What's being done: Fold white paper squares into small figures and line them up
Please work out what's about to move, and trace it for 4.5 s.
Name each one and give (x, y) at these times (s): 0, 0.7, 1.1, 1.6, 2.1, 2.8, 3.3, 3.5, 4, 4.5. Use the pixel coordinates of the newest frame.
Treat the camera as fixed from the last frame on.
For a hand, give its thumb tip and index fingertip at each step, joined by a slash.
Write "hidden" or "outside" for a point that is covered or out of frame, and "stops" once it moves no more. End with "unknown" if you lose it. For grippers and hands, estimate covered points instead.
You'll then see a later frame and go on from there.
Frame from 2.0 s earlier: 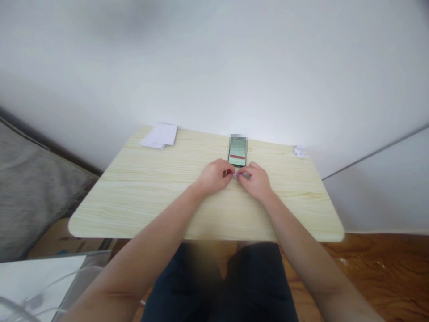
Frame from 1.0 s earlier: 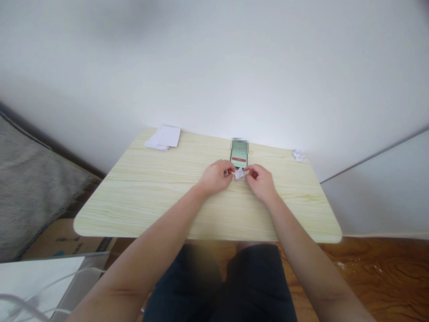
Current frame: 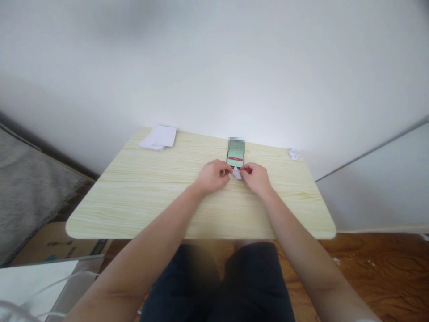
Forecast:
small folded white paper figure: (237, 174) (237, 175) (260, 168) (299, 162) (297, 161) (301, 160) stops
left hand: (226, 176)/(233, 174) (224, 173)/(231, 172) (225, 173)/(230, 172) (224, 172)/(228, 171) (223, 170)/(228, 169) (178, 144)/(169, 138) (172, 148)/(164, 143) stops
right hand: (242, 171)/(240, 170) (244, 171)/(243, 169) (266, 167)/(266, 167) (302, 161)/(303, 161) (298, 154)/(299, 155) (211, 171)/(212, 174) stops

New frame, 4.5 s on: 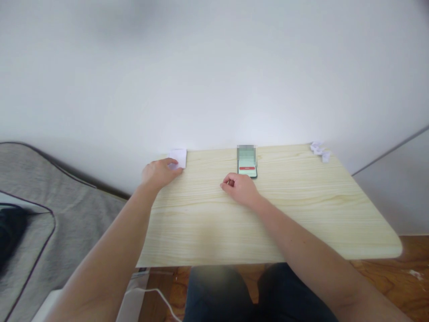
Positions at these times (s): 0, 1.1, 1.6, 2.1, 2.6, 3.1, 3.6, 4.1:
white paper square: (176, 157) (176, 157) (176, 157) (175, 157) (196, 166) (228, 181) (220, 192) (219, 183)
right hand: (222, 185)/(225, 187) (222, 185)/(224, 187) (221, 184)/(223, 187) (222, 185)/(224, 187) (222, 184)/(224, 187) (227, 168)/(231, 181) (218, 179)/(225, 187) (226, 179)/(230, 184)

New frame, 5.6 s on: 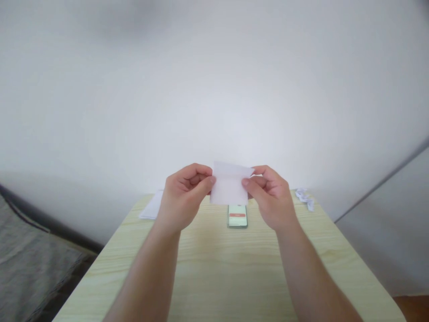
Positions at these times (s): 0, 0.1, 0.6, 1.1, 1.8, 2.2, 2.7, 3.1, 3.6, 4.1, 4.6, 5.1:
white paper square: (230, 182) (233, 186) (240, 182) (237, 184) (238, 192) (239, 192) (239, 192) (239, 193) (241, 192) (240, 192) (238, 192) (241, 187)
left hand: (217, 179)/(215, 177) (218, 180)/(219, 174) (217, 180)/(225, 176) (218, 180)/(223, 165) (232, 188)/(231, 191) (232, 187)/(233, 190) (232, 188)/(232, 191) (232, 188)/(231, 191) (236, 191)/(229, 211) (233, 190)/(219, 208) (228, 182)/(226, 194) (233, 189)/(223, 208)
right hand: (246, 181)/(248, 177) (249, 179)/(250, 177) (259, 172)/(252, 165) (247, 180)/(246, 186) (244, 185)/(246, 189) (244, 185)/(248, 189) (245, 184)/(248, 188) (246, 183)/(250, 190) (246, 179)/(252, 187) (245, 181)/(252, 188) (245, 183)/(250, 189) (248, 177)/(254, 185)

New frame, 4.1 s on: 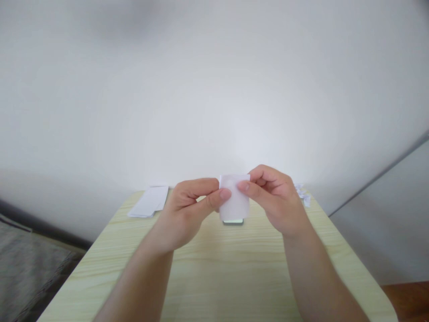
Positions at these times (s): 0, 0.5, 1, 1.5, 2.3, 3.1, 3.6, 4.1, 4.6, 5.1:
white paper square: (235, 196) (233, 196) (236, 190) (240, 184) (238, 184) (236, 182) (233, 184) stops
left hand: (227, 194)/(211, 214) (222, 184)/(220, 197) (228, 191)/(217, 212) (230, 198)/(220, 216) (229, 193)/(218, 215) (227, 188)/(222, 202) (223, 184)/(218, 198) (223, 181)/(221, 185) (221, 179)/(217, 185) (224, 181)/(219, 181)
right hand: (241, 184)/(248, 191) (241, 186)/(247, 192) (244, 180)/(251, 188) (248, 174)/(255, 183) (246, 176)/(250, 183) (238, 184)/(243, 194) (239, 183)/(240, 190) (240, 182)/(243, 189) (239, 183)/(241, 191) (241, 182)/(241, 183)

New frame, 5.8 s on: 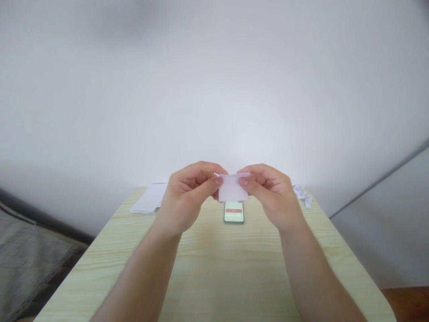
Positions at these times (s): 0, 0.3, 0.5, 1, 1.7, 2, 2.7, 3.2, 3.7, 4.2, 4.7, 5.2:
white paper square: (233, 187) (234, 189) (234, 189) (233, 193) (235, 180) (234, 178) (235, 184) (235, 185) (235, 191) (230, 187) (229, 184) (230, 182)
left hand: (223, 180)/(225, 177) (219, 182)/(225, 180) (217, 184)/(226, 182) (223, 181)/(228, 176) (229, 180)/(228, 180) (229, 178)/(228, 178) (231, 182)/(230, 184) (229, 181)/(228, 184) (228, 183)/(229, 188) (225, 181)/(225, 186) (223, 177)/(221, 182) (223, 177)/(221, 182)
right hand: (243, 180)/(240, 175) (244, 181)/(238, 178) (248, 182)/(239, 180) (236, 187)/(232, 196) (240, 180)/(234, 185) (240, 179)/(234, 182) (241, 179)/(237, 178) (241, 179)/(238, 180) (240, 181)/(240, 184) (237, 183)/(236, 185) (234, 187)/(231, 192) (238, 191)/(234, 200)

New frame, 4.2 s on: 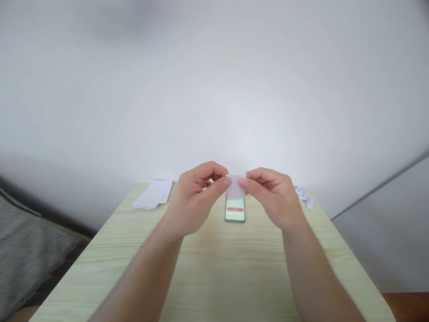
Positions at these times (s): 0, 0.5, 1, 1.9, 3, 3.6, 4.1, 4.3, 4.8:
white paper square: (235, 186) (234, 182) (235, 181) outside (241, 308) (239, 318) (235, 312) stops
left hand: (231, 180)/(230, 185) (228, 175)/(226, 180) (229, 176)/(226, 181) outside (229, 312)/(239, 309) outside outside stops
right hand: (242, 181)/(241, 184) (239, 186)/(236, 191) (243, 190)/(239, 198) outside (255, 314)/(245, 318) outside (248, 317)/(247, 316) stops

